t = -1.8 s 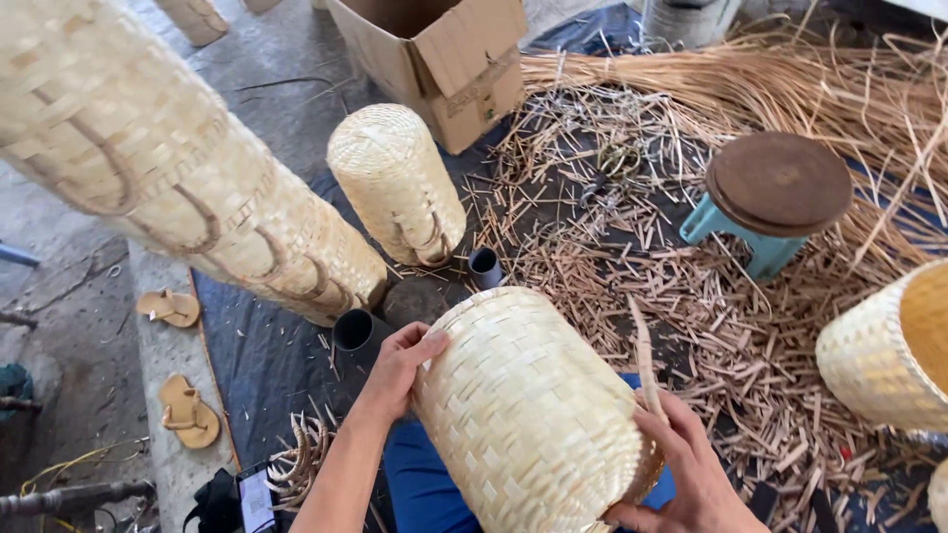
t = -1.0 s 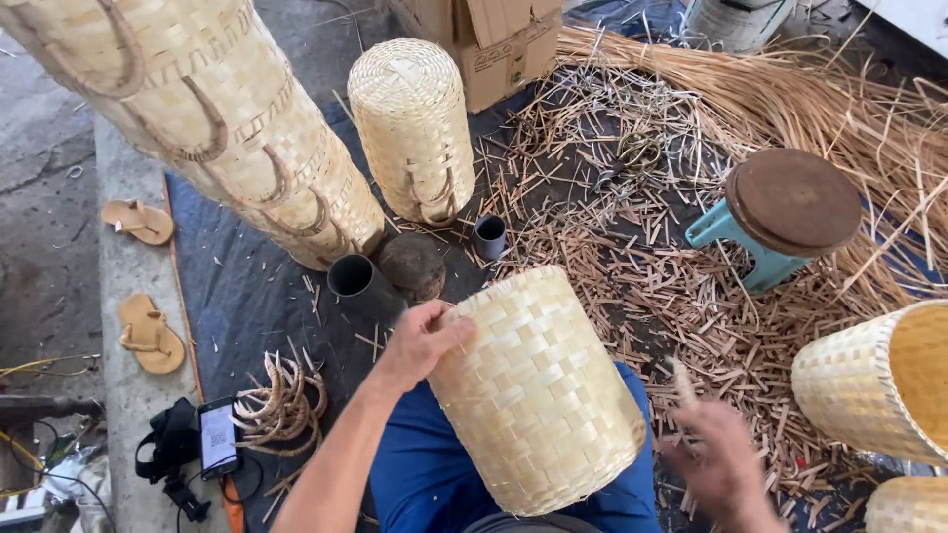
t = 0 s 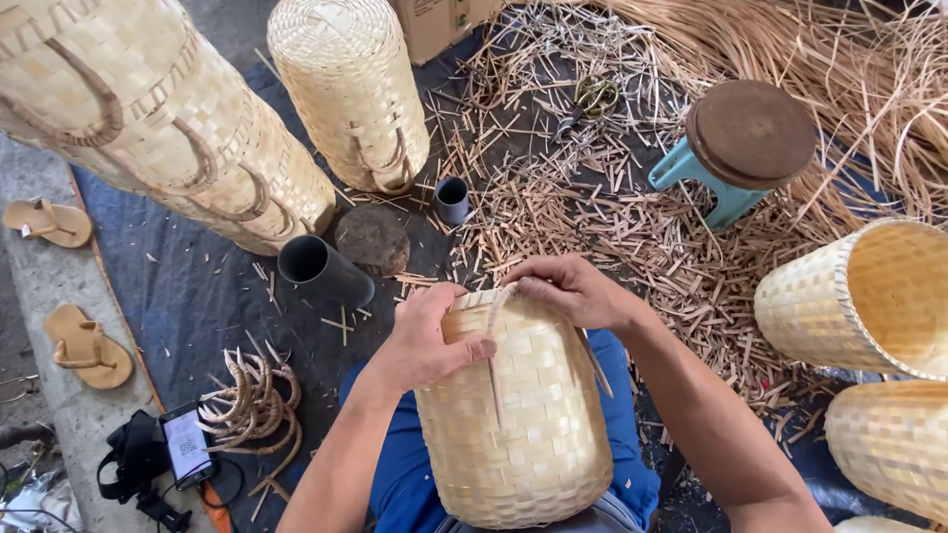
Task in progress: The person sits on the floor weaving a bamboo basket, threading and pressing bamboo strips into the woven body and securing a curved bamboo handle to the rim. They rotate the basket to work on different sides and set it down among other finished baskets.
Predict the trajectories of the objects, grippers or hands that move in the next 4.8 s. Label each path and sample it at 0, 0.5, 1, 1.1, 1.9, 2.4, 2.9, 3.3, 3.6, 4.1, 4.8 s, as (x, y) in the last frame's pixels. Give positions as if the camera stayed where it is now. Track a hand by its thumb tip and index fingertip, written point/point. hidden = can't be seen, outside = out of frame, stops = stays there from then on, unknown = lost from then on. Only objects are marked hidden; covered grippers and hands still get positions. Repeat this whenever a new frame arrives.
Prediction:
woven bamboo basket: (512, 407) (520, 403) (543, 397) (541, 396) (543, 404) (533, 394) (532, 400) (539, 396) (545, 413) (527, 396) (533, 405)
curved bamboo handle: (507, 296) (519, 290) (550, 264) (552, 262) (551, 281) (533, 289) (526, 302) (530, 316) (501, 291) (515, 296) (521, 292)
left hand: (494, 353)/(467, 297) (499, 370)/(475, 328) (539, 419)/(532, 383) (542, 413)/(529, 380) (549, 411)/(522, 388) (536, 440)/(512, 404) (550, 446)/(518, 416) (544, 435)/(508, 405) (512, 326)/(504, 285) (487, 292)/(483, 284) (492, 292)/(492, 281)
right hand: (522, 285)/(507, 284) (526, 282)/(510, 280) (582, 245)/(562, 259) (580, 246)/(559, 259) (562, 276)/(555, 269) (544, 279)/(535, 273) (528, 297)/(529, 294) (531, 315)/(538, 313) (522, 298)/(513, 284) (553, 369)/(527, 271) (536, 347)/(526, 296)

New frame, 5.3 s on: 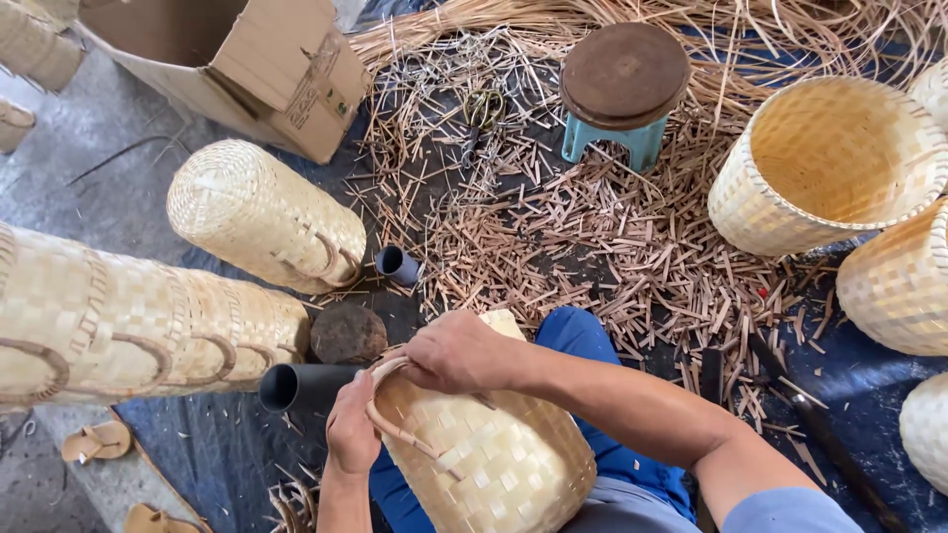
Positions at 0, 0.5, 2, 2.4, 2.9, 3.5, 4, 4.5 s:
curved bamboo handle: (382, 373) (379, 379) (442, 350) (418, 350) (392, 358) (393, 365) (414, 365) (442, 354)
left hand: (362, 374)/(399, 354) (357, 381)/(401, 354) (424, 344)/(443, 330) (394, 343)/(409, 323) (508, 452)/(486, 426) (524, 449)/(489, 430) (436, 415)/(386, 392) (414, 356)/(423, 358)
right hand: (405, 371)/(424, 360) (405, 379)/(411, 360) (450, 369)/(477, 360) (422, 363)/(443, 348) (407, 357)/(443, 345) (411, 363)/(443, 351) (433, 369)/(447, 352) (450, 372)/(464, 354)

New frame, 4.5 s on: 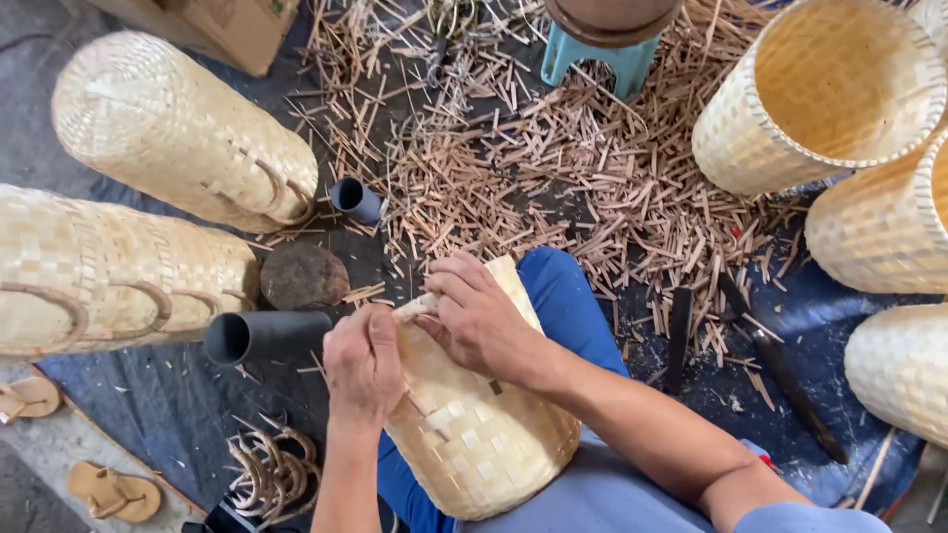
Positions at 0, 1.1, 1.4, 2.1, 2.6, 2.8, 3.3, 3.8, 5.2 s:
woven bamboo basket: (474, 392) (521, 371) (503, 380) (499, 366) (520, 378) (525, 372) stops
curved bamboo handle: (412, 309) (427, 419) (403, 446) (399, 411) (413, 419) (419, 410) (417, 409) (426, 415) (413, 428)
left hand: (381, 313)/(391, 314) (454, 477)/(437, 437) (433, 461)/(378, 415) (429, 441)/(413, 401) (494, 467)/(454, 445) (500, 464)/(457, 452) (487, 469)/(447, 458) (509, 462)/(469, 455) (422, 435)/(412, 400)
right hand: (421, 329)/(436, 309) (507, 330)/(469, 274) (488, 351)/(457, 283) (480, 321)/(453, 276) (494, 314)/(464, 287) (502, 316)/(467, 282) (505, 328)/(469, 287) (511, 333)/(471, 289) (510, 347)/(466, 293)

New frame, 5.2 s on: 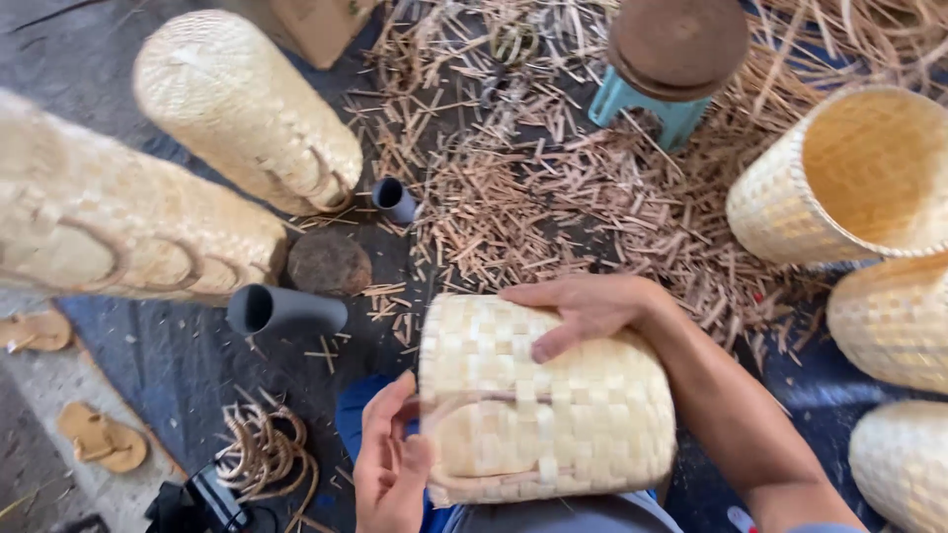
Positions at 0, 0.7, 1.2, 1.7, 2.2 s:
woven bamboo basket: (545, 397) (527, 388) (525, 367) (553, 342) (492, 317)
curved bamboo handle: (422, 429) (415, 430) (408, 407) (452, 464) hidden
left hand: (430, 438)/(425, 402) (433, 464)/(436, 412) (427, 446)/(427, 398) (438, 452)/(436, 399) (408, 386)/(376, 372)
right hand: (536, 369)/(496, 307) (582, 261)/(556, 251) (596, 324)/(571, 325) (609, 322)/(591, 302) (595, 327)/(581, 272)

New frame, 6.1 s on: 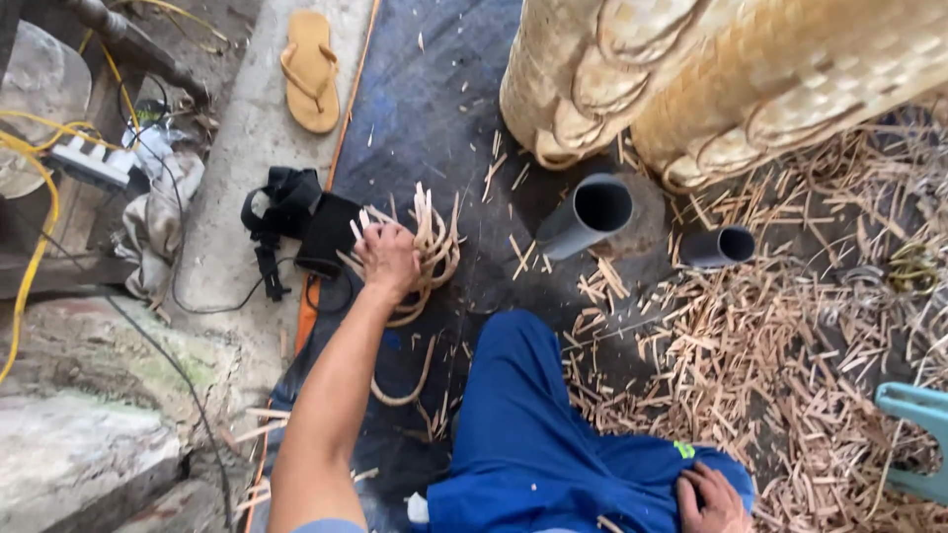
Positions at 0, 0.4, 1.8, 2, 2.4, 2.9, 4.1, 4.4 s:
woven bamboo basket: hidden hidden outside (905, 526) outside (809, 467) outside outside
curved bamboo handle: (373, 244) (358, 209) hidden (494, 330) (680, 487) outside outside outside
curved bamboo handle: (382, 241) (361, 203) hidden (485, 324) (638, 457) outside outside outside
left hand: (418, 255)/(412, 241) (366, 241)/(357, 229) unknown
right hand: (681, 482)/(687, 473) (700, 494)/(703, 488) outside outside outside outside outside outside

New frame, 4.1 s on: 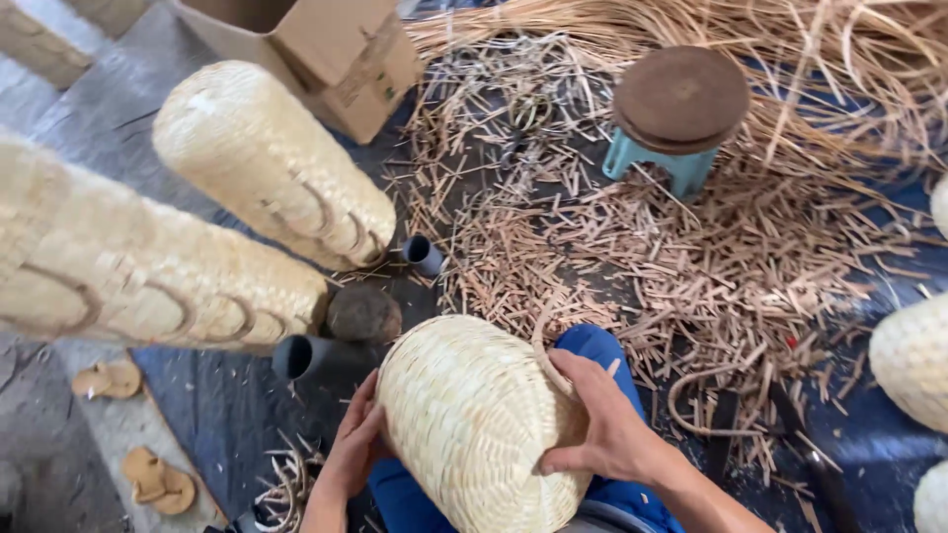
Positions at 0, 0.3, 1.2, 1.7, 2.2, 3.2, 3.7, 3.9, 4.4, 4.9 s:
woven bamboo basket: (481, 425) (475, 432) (477, 433) (468, 454) (475, 454) (475, 450) (461, 451) (460, 451) (467, 443) (455, 447)
curved bamboo handle: (545, 352) (539, 380) (608, 376) (517, 366) (439, 359) (445, 355) (443, 353) (447, 340) (455, 344) (444, 360)
left hand: (381, 403)/(380, 377) (389, 387)/(388, 370) (413, 379)/(399, 382) (421, 398)/(407, 381) (441, 423)/(406, 379) (448, 421)/(400, 357) (443, 459)/(430, 433) (457, 453)/(430, 429) (450, 476)/(426, 431) (455, 463)/(442, 449)
right hand: (542, 474)/(553, 356) (548, 499)/(545, 387) (626, 407)/(621, 379) (524, 364)/(513, 348) (453, 354)/(433, 344) (455, 349)/(441, 341) (457, 347)/(442, 343) (462, 331)/(448, 330) (469, 337)/(454, 331) (462, 351)/(439, 338)

